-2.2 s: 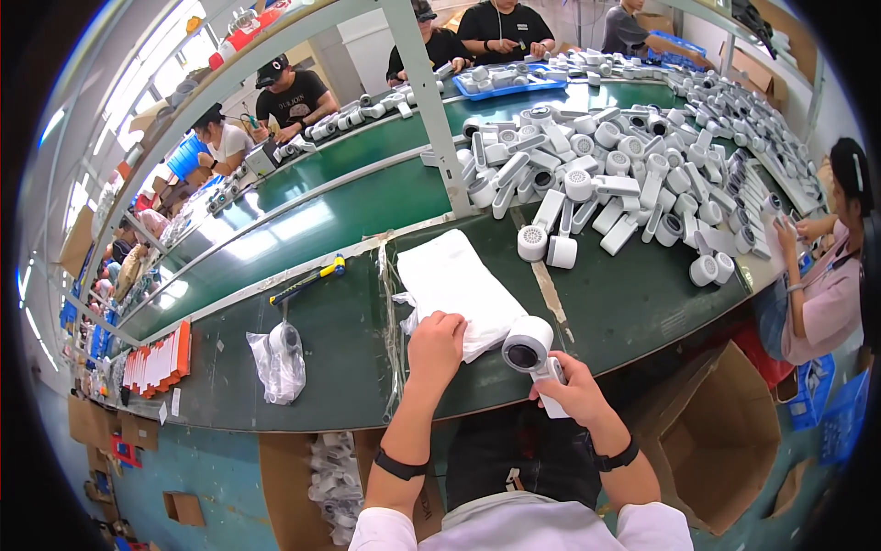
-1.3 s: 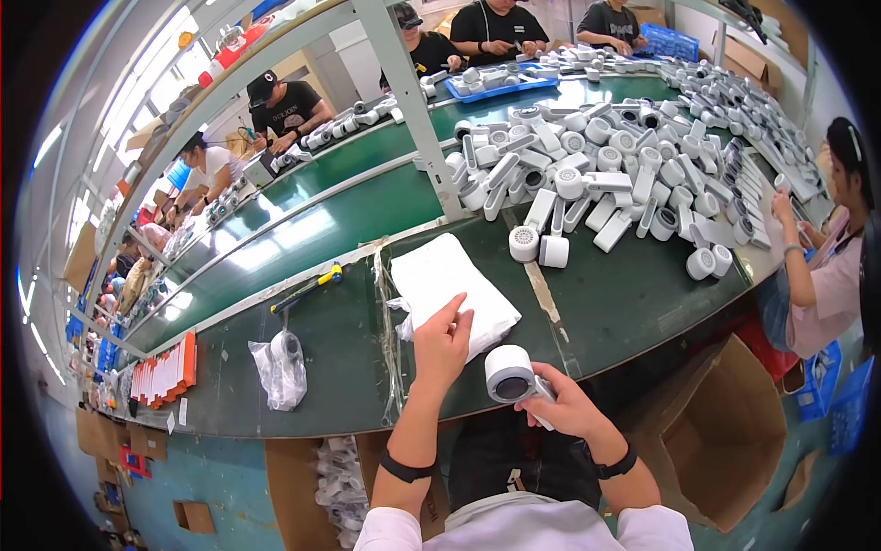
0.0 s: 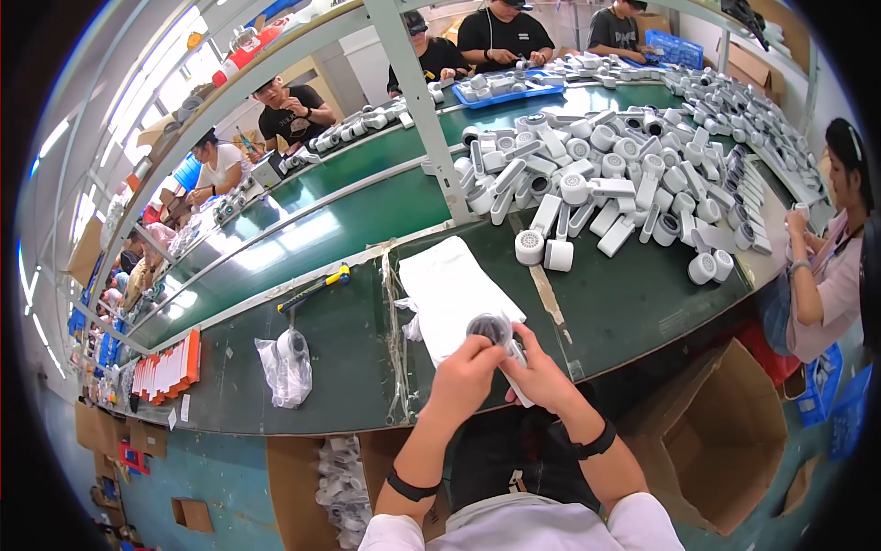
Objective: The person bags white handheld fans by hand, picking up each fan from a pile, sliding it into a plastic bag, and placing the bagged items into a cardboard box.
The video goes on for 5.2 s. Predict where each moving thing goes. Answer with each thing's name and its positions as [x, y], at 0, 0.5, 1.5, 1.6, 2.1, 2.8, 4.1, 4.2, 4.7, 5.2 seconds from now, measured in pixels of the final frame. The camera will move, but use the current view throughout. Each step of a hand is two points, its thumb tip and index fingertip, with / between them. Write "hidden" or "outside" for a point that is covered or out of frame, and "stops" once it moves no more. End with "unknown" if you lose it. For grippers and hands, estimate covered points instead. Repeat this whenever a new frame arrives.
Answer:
white handheld fan: [501, 347] [519, 332] [428, 337] [421, 339] [243, 387] [267, 369] stops
white handheld fan: [559, 242] [559, 242] [559, 242] [559, 242] hidden hidden [549, 259] [543, 255] [531, 358] [496, 374]
clear plastic bag: [489, 339] [515, 338] [438, 342] [431, 344] [244, 391] [267, 372] stops
left hand: [496, 359]/[499, 351] [493, 376]/[488, 357] [436, 364]/[451, 353] [429, 366]/[443, 355] [261, 412]/[248, 413] [267, 389]/[256, 390] [473, 344]/[470, 340] [470, 338]/[466, 334] [470, 326]/[465, 321] [467, 330]/[466, 326]
right hand: [502, 363]/[513, 329] [513, 341]/[512, 327] [500, 367]/[501, 362] [499, 369]/[498, 363] [485, 385]/[488, 384] [487, 383]/[491, 384] [569, 248]/[558, 237] [569, 254]/[563, 238] [541, 374]/[542, 354] [513, 384]/[518, 327]

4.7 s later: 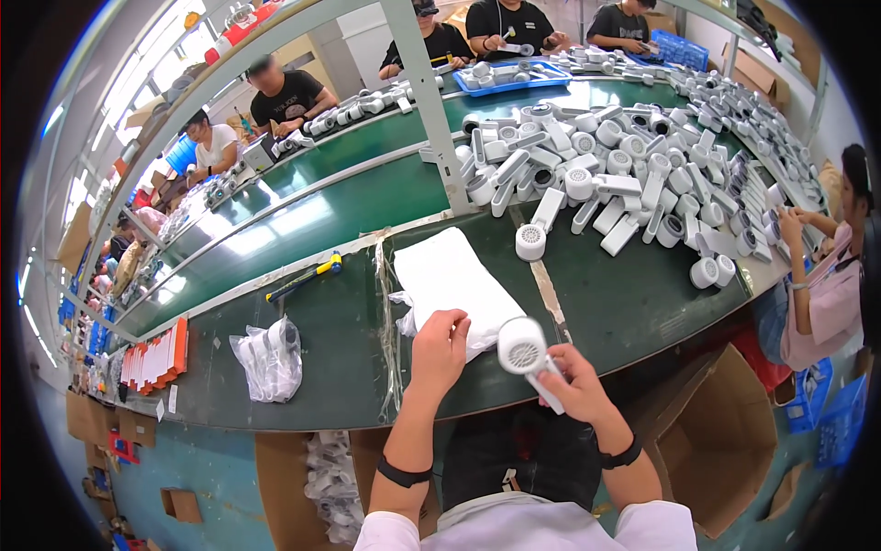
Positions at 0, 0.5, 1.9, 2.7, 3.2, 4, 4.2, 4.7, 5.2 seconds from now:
white handheld fan: [531, 360] [493, 375] [505, 343] [516, 330] [528, 322] [421, 328] [409, 336] [324, 351] [235, 382]
clear plastic bag: hidden [471, 328] [486, 329] [506, 307] [526, 324] [422, 330] [410, 339] [332, 353] [236, 383]
left hand: [467, 324]/[462, 318] [463, 328]/[462, 323] [476, 348]/[485, 330] [489, 348]/[488, 346] [495, 378]/[495, 356] [439, 358]/[443, 340] [426, 367]/[429, 344] [341, 382]/[330, 363] [243, 397]/[228, 402]
right hand: [539, 375]/[541, 355] [511, 385]/[516, 326] [511, 358]/[516, 326] [520, 336]/[528, 319] [525, 334]/[527, 318] [510, 363]/[513, 341] [464, 367]/[468, 346] [488, 373]/[487, 368] [496, 372]/[499, 373]

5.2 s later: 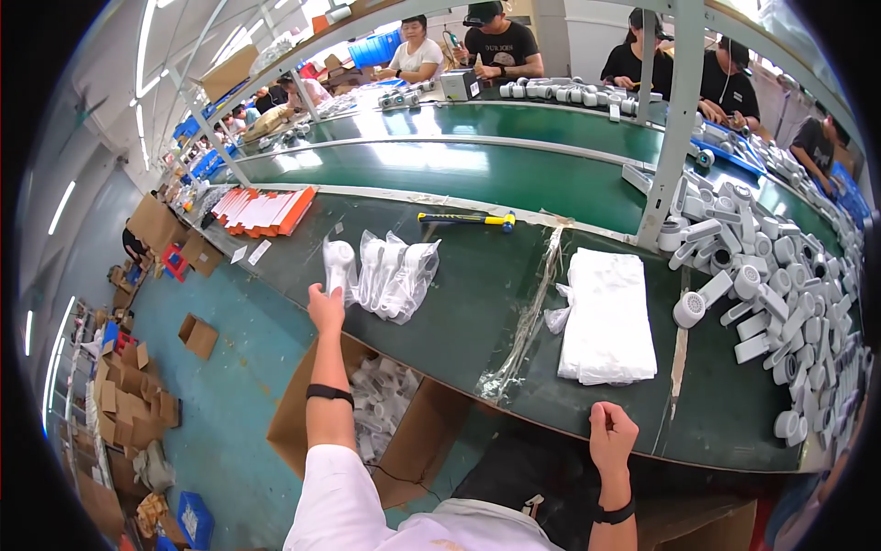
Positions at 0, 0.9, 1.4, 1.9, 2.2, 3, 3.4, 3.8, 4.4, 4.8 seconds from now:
white handheld fan: [339, 271] [360, 264] stops
white handheld fan: [702, 299] [702, 299] [691, 304] [696, 344] [631, 411] [607, 388] [614, 381] [630, 387] [655, 369] [633, 366]
clear plastic bag: [339, 273] [360, 265] stops
clear plastic bag: hidden hidden hidden hidden [611, 342] [608, 344] [614, 343] [620, 357] [655, 365] [634, 368]
left hand: [339, 288]/[319, 285] [555, 369]/[559, 351] [591, 369]/[591, 361] [601, 359]/[597, 350] [612, 341]/[610, 336] [597, 353]/[599, 347] [601, 350]/[603, 347] [610, 376]/[614, 373] [636, 400]/[637, 360] [606, 397]/[613, 383]
right hand: [597, 405]/[597, 407] [684, 360]/[693, 346] [704, 304]/[700, 282] [686, 375]/[692, 360] [627, 439]/[647, 401] [616, 413]/[627, 366] [622, 408]/[633, 359] [625, 396]/[636, 366] [666, 383]/[670, 364] [646, 382]/[653, 366]

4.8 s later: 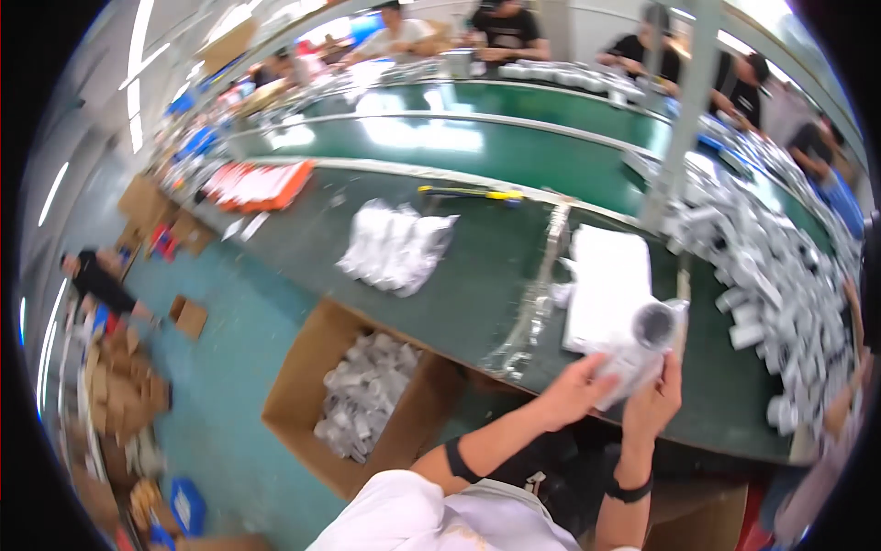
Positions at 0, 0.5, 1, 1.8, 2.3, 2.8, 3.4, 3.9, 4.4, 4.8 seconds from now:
white handheld fan: [643, 347] [598, 321] [610, 321] [570, 333] [568, 325] [476, 269] [433, 248] [431, 243] hidden hidden
clear plastic bag: [643, 350] [600, 334] [608, 325] [575, 338] [569, 325] [476, 274] [440, 247] [437, 242] hidden hidden
left hand: [617, 377]/[622, 364] [583, 347]/[589, 342] [593, 351]/[592, 338] [577, 323]/[594, 327] [585, 332]/[593, 329] [487, 303]/[468, 281] [467, 263]/[455, 246] [462, 263]/[448, 245] [438, 268]/[406, 240] [386, 237]/[361, 217]
right hand: [654, 364]/[661, 349] [625, 407]/[631, 393] [597, 375]/[600, 362] [618, 378]/[619, 373] [596, 376]/[603, 361] [598, 389]/[601, 385] [609, 374]/[609, 369] [613, 366]/[614, 365] [600, 381]/[601, 380] [577, 380]/[578, 378]

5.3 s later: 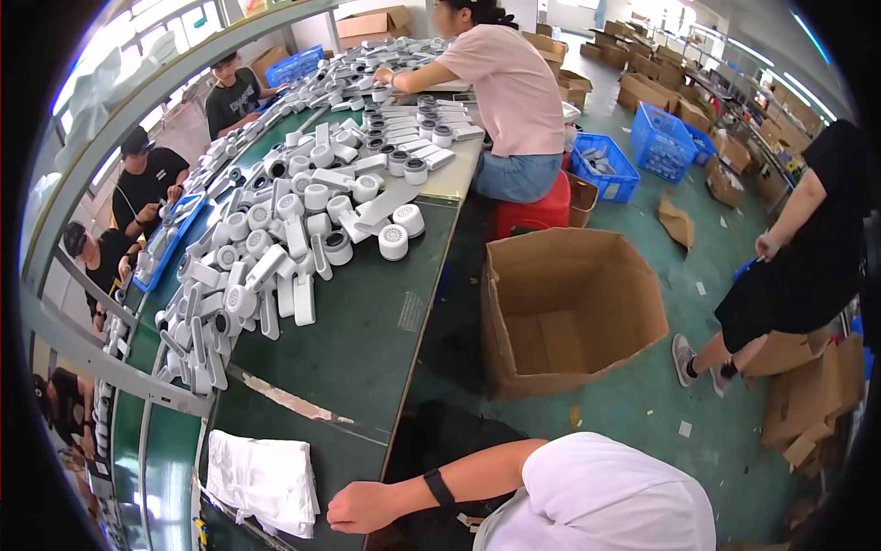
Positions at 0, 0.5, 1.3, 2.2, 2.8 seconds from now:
right hand: [338, 527]/[345, 520] [340, 528]/[346, 521] [344, 521]/[349, 516] [347, 515]/[348, 511] [343, 504]/[344, 500]

